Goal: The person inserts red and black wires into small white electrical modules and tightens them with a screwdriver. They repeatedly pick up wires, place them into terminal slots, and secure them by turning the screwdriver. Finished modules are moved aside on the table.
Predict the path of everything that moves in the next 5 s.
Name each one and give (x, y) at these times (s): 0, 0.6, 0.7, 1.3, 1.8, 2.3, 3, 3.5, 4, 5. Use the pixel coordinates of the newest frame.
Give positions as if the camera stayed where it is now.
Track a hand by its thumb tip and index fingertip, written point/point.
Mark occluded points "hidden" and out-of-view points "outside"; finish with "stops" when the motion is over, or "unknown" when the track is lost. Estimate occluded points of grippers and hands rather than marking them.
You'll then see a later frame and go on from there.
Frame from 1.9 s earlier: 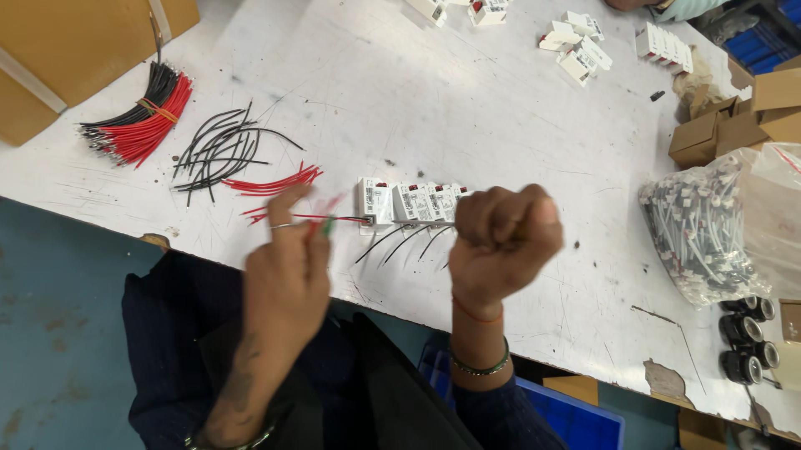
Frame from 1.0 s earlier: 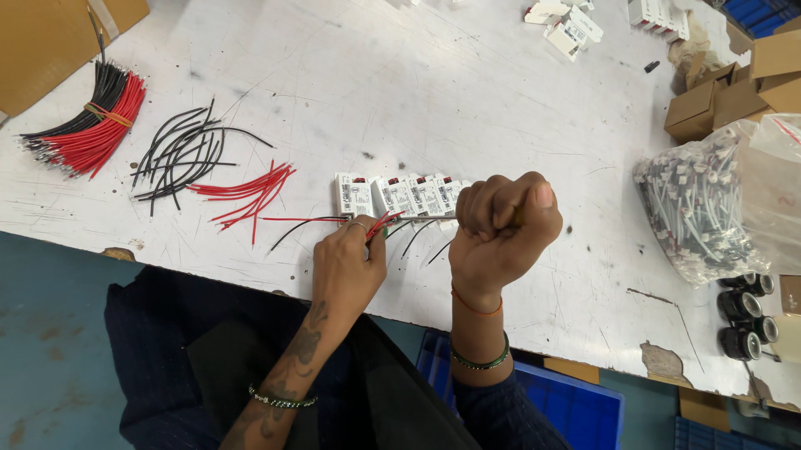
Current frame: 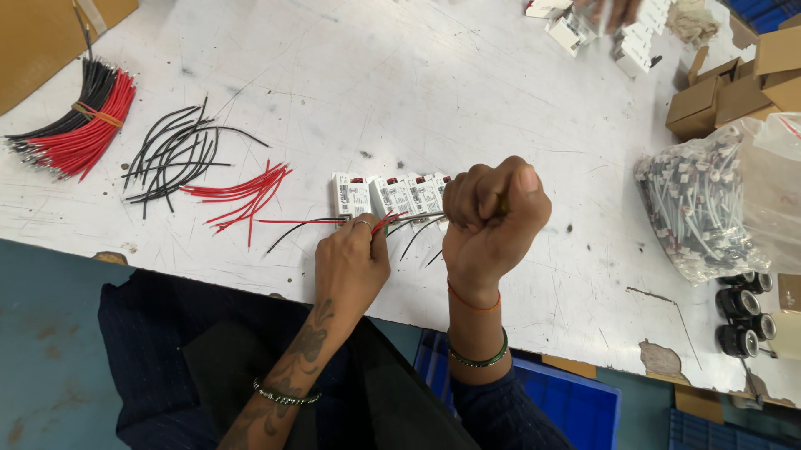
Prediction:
yellow-handled screwdriver: (451, 212) (433, 203) (457, 200) (493, 211) (485, 211) (479, 211) (470, 209) (514, 221) (501, 214) (491, 214)
short red wire: (377, 226) (337, 239) stops
short red wire: hidden (322, 199) (340, 205) (394, 224) (393, 228) (393, 226) (393, 224) (366, 240) stops
left hand: (379, 230)/(376, 230) (316, 216)/(317, 196) (339, 225)/(343, 179) (396, 225)/(394, 223) (391, 230)/(390, 231) (390, 232)/(389, 228) (372, 228)/(370, 232) (420, 237)/(427, 222) (415, 229)/(412, 226) (406, 231)/(410, 221)
right hand: (532, 171)/(498, 212) (503, 160)/(479, 202) (539, 160)/(508, 197) (582, 181)/(544, 213) (573, 180)/(533, 211) (566, 179)/(526, 211) (548, 172)/(514, 208) (607, 200)/(564, 228) (585, 191)/(547, 220) (573, 188)/(534, 218)

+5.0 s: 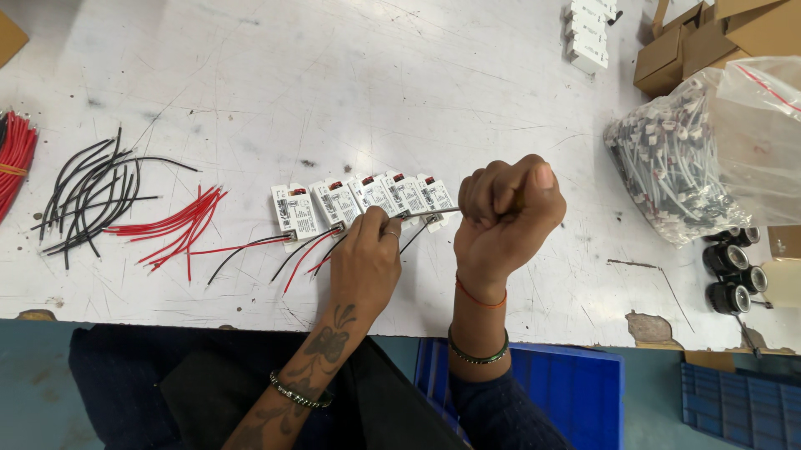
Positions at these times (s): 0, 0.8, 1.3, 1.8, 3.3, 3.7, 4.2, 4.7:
yellow-handled screwdriver: (466, 209) (470, 204) (505, 214) (514, 220) (501, 219) (498, 219) (470, 209) hidden
row of white wired modules: (365, 202) (365, 202) (365, 202) (365, 202) (365, 202) (365, 202) (356, 216) (433, 218)
short red wire: (386, 226) (373, 242) (373, 242) (373, 242) (373, 242) (373, 242) hidden hidden
short red wire: hidden hidden (216, 196) (365, 221) (417, 233) (422, 232) hidden hidden
left hand: (390, 233)/(393, 223) (262, 226)/(259, 218) (210, 204)/(205, 201) (349, 237)/(363, 222) (408, 246)/(416, 228) (416, 243)/(422, 225) unknown
right hand: (548, 169)/(513, 207) (549, 168)/(515, 204) (605, 188)/(555, 221) (605, 196)/(561, 227) (587, 187)/(546, 223) (582, 187)/(542, 220) (435, 209)/(456, 190) (417, 232)/(446, 199)

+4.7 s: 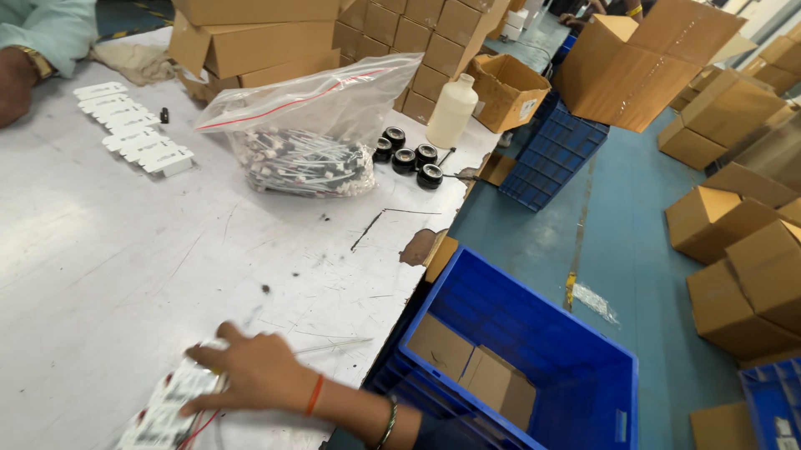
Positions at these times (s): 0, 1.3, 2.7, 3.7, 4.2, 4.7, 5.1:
yellow-handled screwdriver: hidden (310, 219) outside outside outside outside outside
row of white wired modules: (169, 406) (255, 321) stops
left hand: (191, 426)/(144, 415) outside (235, 430)/(211, 401) outside outside outside outside
right hand: (189, 417)/(192, 353) (288, 234)/(304, 213) (148, 155)/(153, 127) (54, 231)/(48, 185) outside (137, 441)/(140, 382) outside/(137, 433)

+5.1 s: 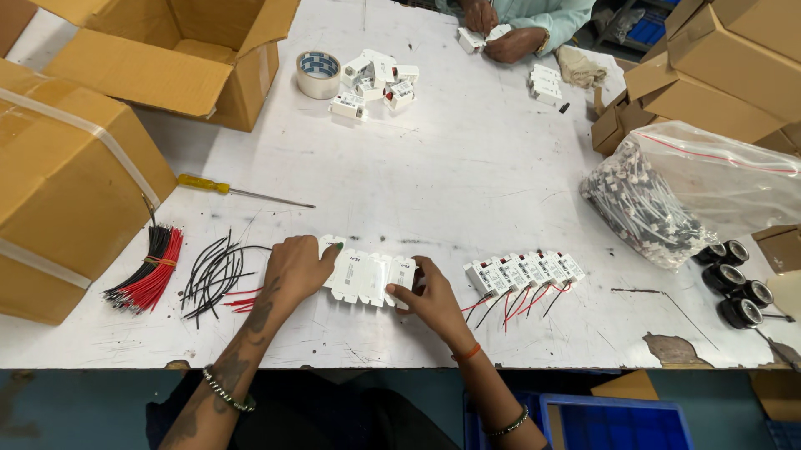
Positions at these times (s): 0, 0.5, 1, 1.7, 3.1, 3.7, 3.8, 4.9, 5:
white electrical module: (330, 259) (344, 276) (355, 283) (356, 282) (330, 292) (355, 289) (355, 289) (409, 254) (410, 253)
white electrical module: (352, 276) (372, 286) (383, 294) (385, 293) (353, 290) (383, 287) (383, 287) (405, 276) (408, 274)
white electrical module: (374, 279) (399, 287) (407, 290) (411, 288) (385, 283) (409, 279) (409, 279) (395, 296) (398, 294)
white electrical module: (400, 279) (428, 288) (427, 301) (434, 311) hidden (444, 301) (442, 301) (375, 318) (384, 316)
left hand: (338, 249)/(314, 265) (345, 317)/(328, 267) (367, 321)/(335, 279) (379, 322)/(344, 265) (361, 329)/(344, 287) (373, 318)/(356, 277) (372, 315)/(359, 276) (405, 249)/(409, 225) (407, 255)/(409, 234)
right hand: (387, 286)/(407, 261) (426, 301)/(427, 284) (410, 325)/(414, 261) (393, 297)/(387, 268) (383, 290)/(380, 282) (436, 312)/(449, 285) (436, 317)/(448, 287) (376, 342)/(372, 312) (390, 340)/(380, 319)

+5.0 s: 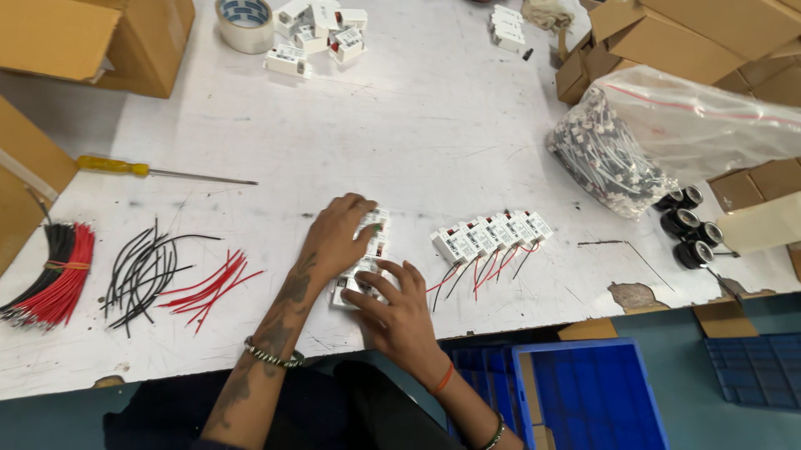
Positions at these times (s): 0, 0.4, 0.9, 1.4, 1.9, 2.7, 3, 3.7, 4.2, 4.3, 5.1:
white electrical module: (373, 221) (321, 265) (315, 284) (319, 277) (309, 278) (316, 275) (316, 275) (300, 274) stops
white electrical module: (372, 245) (349, 271) (344, 271) (343, 273) (338, 269) (341, 270) (339, 268) (331, 267) stops
white electrical module: (349, 291) (400, 281) (390, 253) stops
small bunch of black wires: (141, 275) (141, 275) (141, 275) (141, 275) (141, 275) (141, 275) (141, 275) (141, 275) (103, 280) (102, 280) (86, 269)
left hand: (369, 224)/(370, 201) (311, 263)/(304, 244) (342, 309)/(297, 260) (354, 296)/(337, 249) (325, 287)/(311, 240) (342, 292)/(329, 250) (342, 291)/(331, 250) (131, 267)/(120, 249) (79, 293)/(67, 272) (82, 294)/(68, 272) (142, 271)/(132, 249)
right hand: (357, 316)/(344, 296) (411, 294)/(409, 267) (388, 286)/(374, 242) (368, 298)/(349, 250) (390, 255)/(375, 237) (371, 281)/(363, 247) (364, 282)/(362, 247) (228, 178)/(212, 167) (193, 270)/(185, 267) (196, 264)/(198, 263) (170, 240)/(159, 232)

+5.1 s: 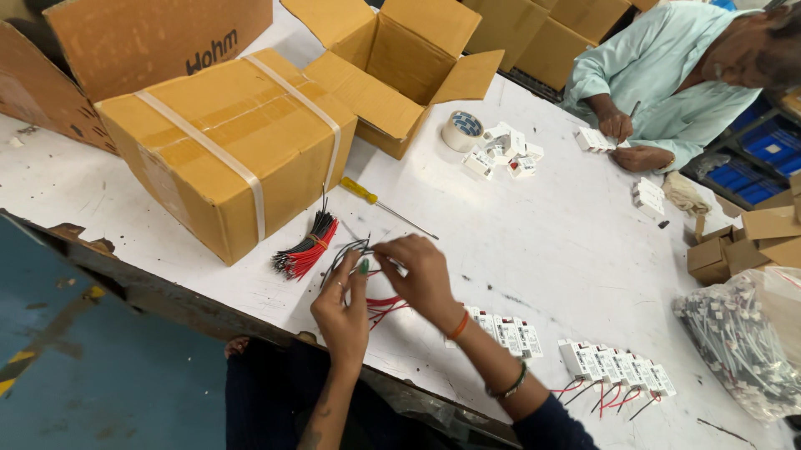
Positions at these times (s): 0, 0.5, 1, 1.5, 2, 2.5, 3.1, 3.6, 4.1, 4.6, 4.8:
yellow-handled screwdriver: (386, 207) (386, 207) (386, 207) (386, 207) (386, 207) (386, 207) (386, 207) (385, 210) (407, 176) (548, 365) (542, 363)
small bunch of black wires: (352, 256) (376, 298) (418, 362) (433, 394) (448, 412) (441, 405) (440, 397) (401, 392) (356, 399) (425, 370) (429, 355)
left hand: (357, 271)/(355, 254) (365, 291)/(377, 286) (409, 354)/(423, 353) (419, 390)/(431, 391) (424, 418)/(433, 440) (423, 418)/(431, 429) (423, 408)/(438, 412) (384, 394)/(402, 401) (358, 404)/(364, 409) (429, 366)/(424, 360) (427, 357)/(426, 350)
right hand: (379, 259)/(376, 250) (432, 303)/(420, 286) (442, 345)/(436, 334) (432, 370)/(436, 363) (435, 374)/(421, 368) (432, 392)/(425, 377) (437, 395)/(427, 373) (391, 211)/(389, 203) (399, 175)/(401, 155) (608, 344)/(572, 364) (602, 346)/(571, 366)

